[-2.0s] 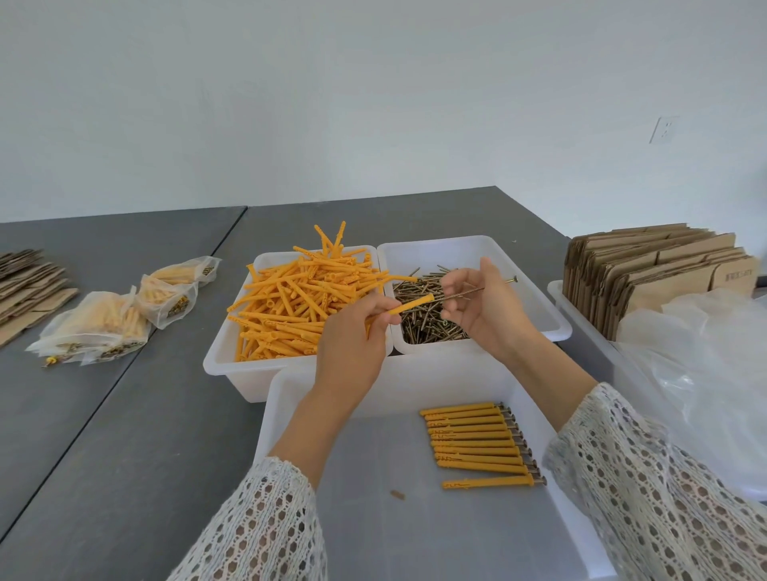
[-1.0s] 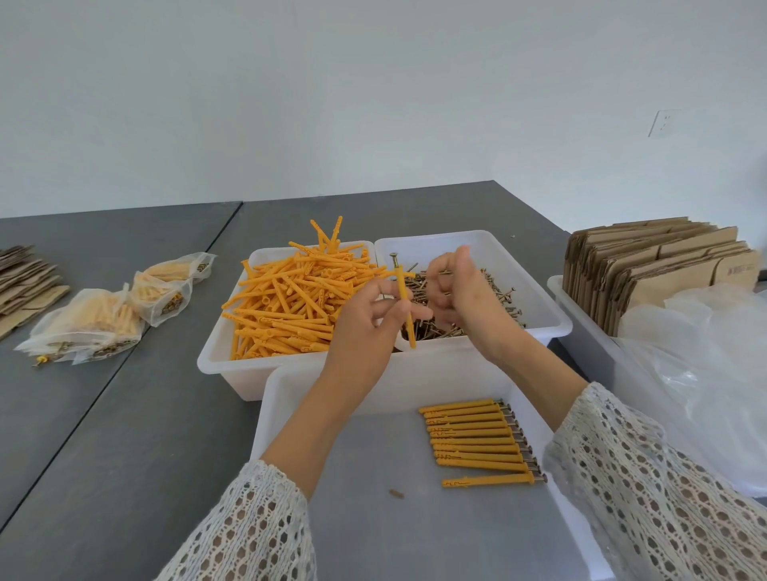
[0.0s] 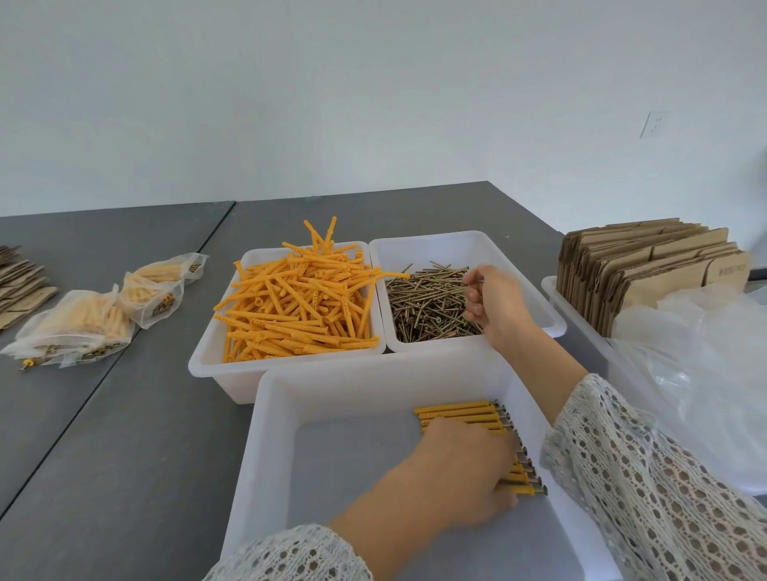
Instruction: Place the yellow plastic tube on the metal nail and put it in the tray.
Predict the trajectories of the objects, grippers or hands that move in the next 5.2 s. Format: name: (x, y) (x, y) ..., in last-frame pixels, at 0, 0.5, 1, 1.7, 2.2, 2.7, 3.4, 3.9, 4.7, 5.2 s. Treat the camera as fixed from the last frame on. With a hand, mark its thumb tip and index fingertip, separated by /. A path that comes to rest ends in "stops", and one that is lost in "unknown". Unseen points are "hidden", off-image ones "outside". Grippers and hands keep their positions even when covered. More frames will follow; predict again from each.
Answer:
yellow plastic tube: (515, 490) (493, 489) stops
yellow plastic tube: hidden hidden (364, 338) (352, 297) (377, 305) (423, 298) (513, 510) (512, 501) (499, 503) (499, 503)
metal nail: hidden hidden hidden (428, 273) (430, 277) (441, 269) (553, 513) (545, 501) stops
left hand: (517, 479)/(499, 453) (355, 327)/(357, 330) (346, 329)/(361, 324) (352, 303)/(348, 299) (370, 314)/(371, 306) (413, 314)/(419, 310) (490, 496)/(493, 490) (500, 497)/(485, 478) (376, 327)/(361, 339) (376, 326)/(371, 324)
right hand: (478, 282)/(465, 283) (448, 300)/(446, 307) (434, 321)/(430, 319) (464, 255)/(452, 277) (464, 255)/(452, 277) (498, 245)/(460, 263) (488, 264)/(463, 277) (481, 269)/(461, 279) (427, 316)/(437, 321) (437, 328)/(444, 334)

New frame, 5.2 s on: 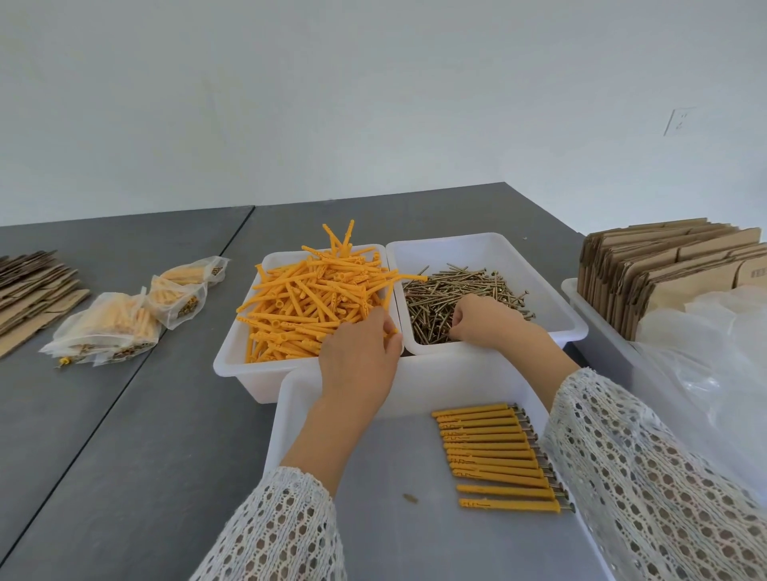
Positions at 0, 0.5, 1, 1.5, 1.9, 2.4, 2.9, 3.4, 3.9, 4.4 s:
yellow plastic tube: hidden (356, 314) (410, 305) (402, 302) (408, 307) (427, 295) (501, 465) (502, 480) (529, 533) (537, 522)
metal nail: hidden (446, 296) (463, 267) (464, 274) (443, 281) (438, 255) (549, 446) (539, 457) (573, 523) (582, 522)
left hand: (394, 328)/(389, 326) (360, 301)/(356, 310) (392, 312)/(401, 306) (384, 310)/(392, 313) (388, 315)/(395, 318) (421, 312)/(424, 318) (489, 470)/(489, 469) (475, 477)/(467, 474) (520, 575)/(518, 575) (449, 485)/(445, 492)
right hand: (454, 330)/(461, 336) (452, 304)/(455, 308) (463, 270)/(456, 277) (465, 271)/(458, 272) (433, 282)/(432, 286) (486, 256)/(470, 265) (511, 255)/(485, 266) (508, 256)/(485, 266) (501, 261)/(485, 267) (494, 261)/(477, 269)

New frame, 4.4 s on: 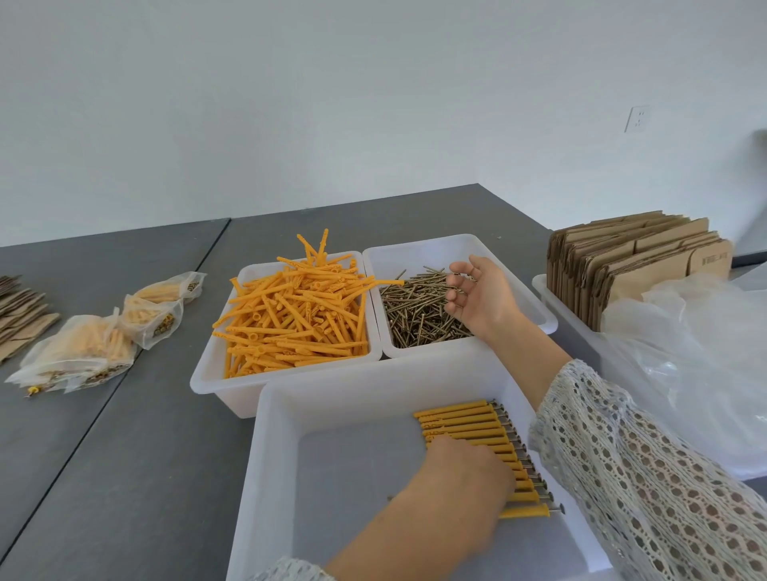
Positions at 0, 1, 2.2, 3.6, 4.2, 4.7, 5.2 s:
yellow plastic tube: (515, 513) (494, 508) stops
metal nail: hidden hidden hidden (443, 276) (423, 278) (437, 273) (368, 270)
left hand: (432, 484)/(428, 491) (400, 331)/(406, 334) (343, 316)/(338, 315) (378, 321)/(382, 319) (375, 319)/(379, 318) (375, 320)/(381, 310) (384, 301)/(387, 308)
right hand: (465, 262)/(450, 271) (435, 314)/(440, 314) (439, 300)/(440, 303) (445, 270)/(437, 277) (415, 280)/(409, 293) (440, 267)/(431, 273) (436, 251)/(408, 281)

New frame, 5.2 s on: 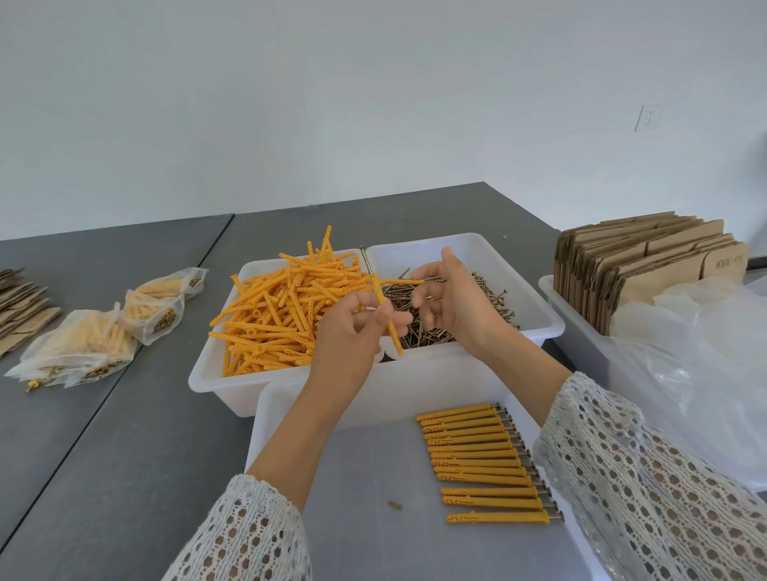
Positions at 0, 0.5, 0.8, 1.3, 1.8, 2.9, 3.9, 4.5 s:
yellow plastic tube: (387, 315) (472, 487) (545, 536) (541, 528) (504, 534) stops
metal nail: (372, 268) (490, 420) (575, 528) (563, 528) (565, 534) stops
left hand: (387, 301)/(390, 308) (490, 486)/(478, 473) (531, 526)/(520, 507) (530, 514)/(519, 499) (544, 462)/(501, 452) (337, 325)/(341, 334) (425, 337)/(418, 375) (423, 341)/(409, 380)
right hand: (442, 250)/(412, 280) (458, 275)/(448, 279) (451, 280)/(444, 281) (447, 281)/(439, 283) (449, 285)/(438, 287) (422, 322)/(424, 325) (439, 261)/(449, 276) (433, 252)/(435, 288)

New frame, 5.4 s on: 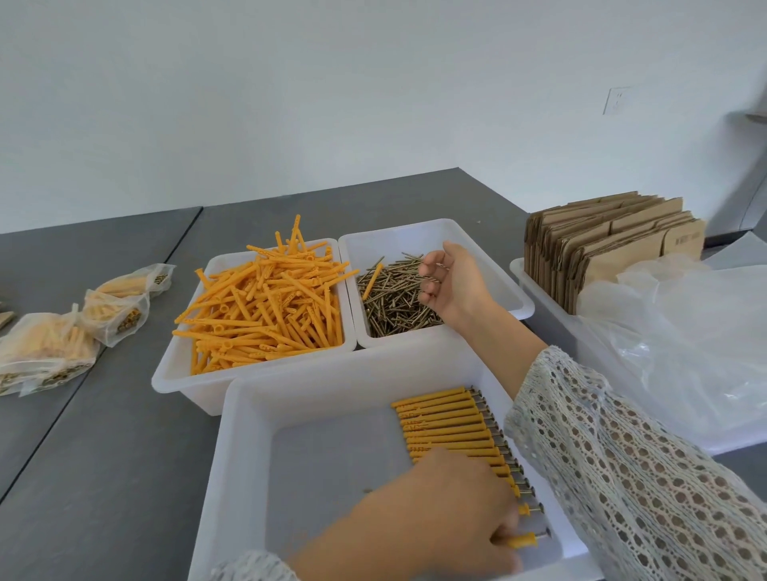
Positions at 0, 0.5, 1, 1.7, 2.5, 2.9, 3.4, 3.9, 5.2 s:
yellow plastic tube: (515, 541) (521, 533) (516, 515) (522, 520) stops
metal nail: (543, 534) (553, 538) (540, 515) stops
left hand: (516, 535)/(470, 525) (511, 524)/(488, 509) (500, 503)/(484, 503) (509, 483)/(444, 402) (518, 485)/(456, 403) (526, 480)/(469, 407) (482, 445)/(478, 472) (530, 509)/(468, 484) (544, 493)/(477, 398)
right hand: (440, 249)/(426, 264) (431, 251)/(420, 266) (428, 254)/(418, 266) (425, 256)/(416, 266) (420, 255)/(409, 268) stops

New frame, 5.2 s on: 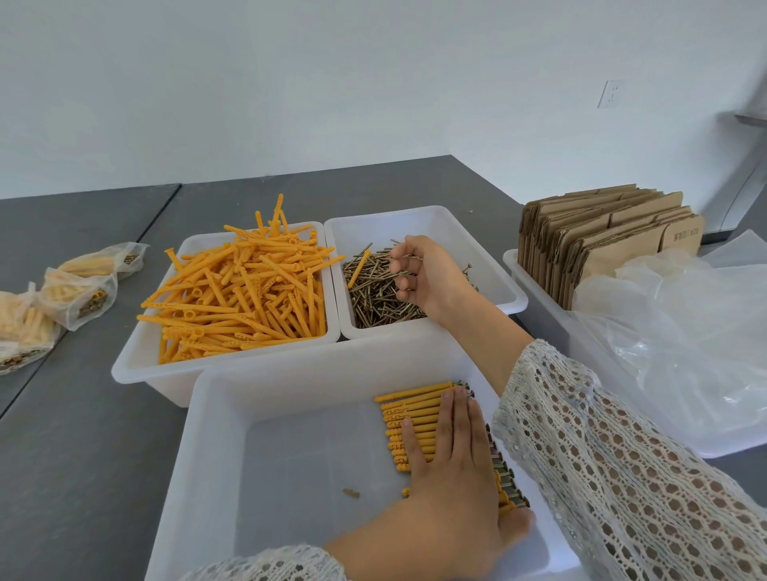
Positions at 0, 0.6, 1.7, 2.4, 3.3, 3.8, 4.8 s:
yellow plastic tube: (511, 527) (511, 527) (486, 530) (468, 524) stops
yellow plastic tube: hidden hidden hidden hidden hidden (280, 311) (367, 324)
metal nail: hidden hidden hidden hidden hidden (439, 253) (399, 245)
left hand: (531, 493)/(465, 393) (458, 497)/(386, 383) (474, 514)/(425, 496) (474, 417)/(457, 347) (296, 322)/(298, 343) (274, 310)/(277, 304) (372, 299)/(376, 307)
right hand: (405, 242)/(393, 258) (403, 242)/(392, 258) (402, 244)/(389, 259) (400, 256)/(391, 268) (379, 289)/(390, 301) (434, 245)/(421, 252) (388, 243)/(380, 247)

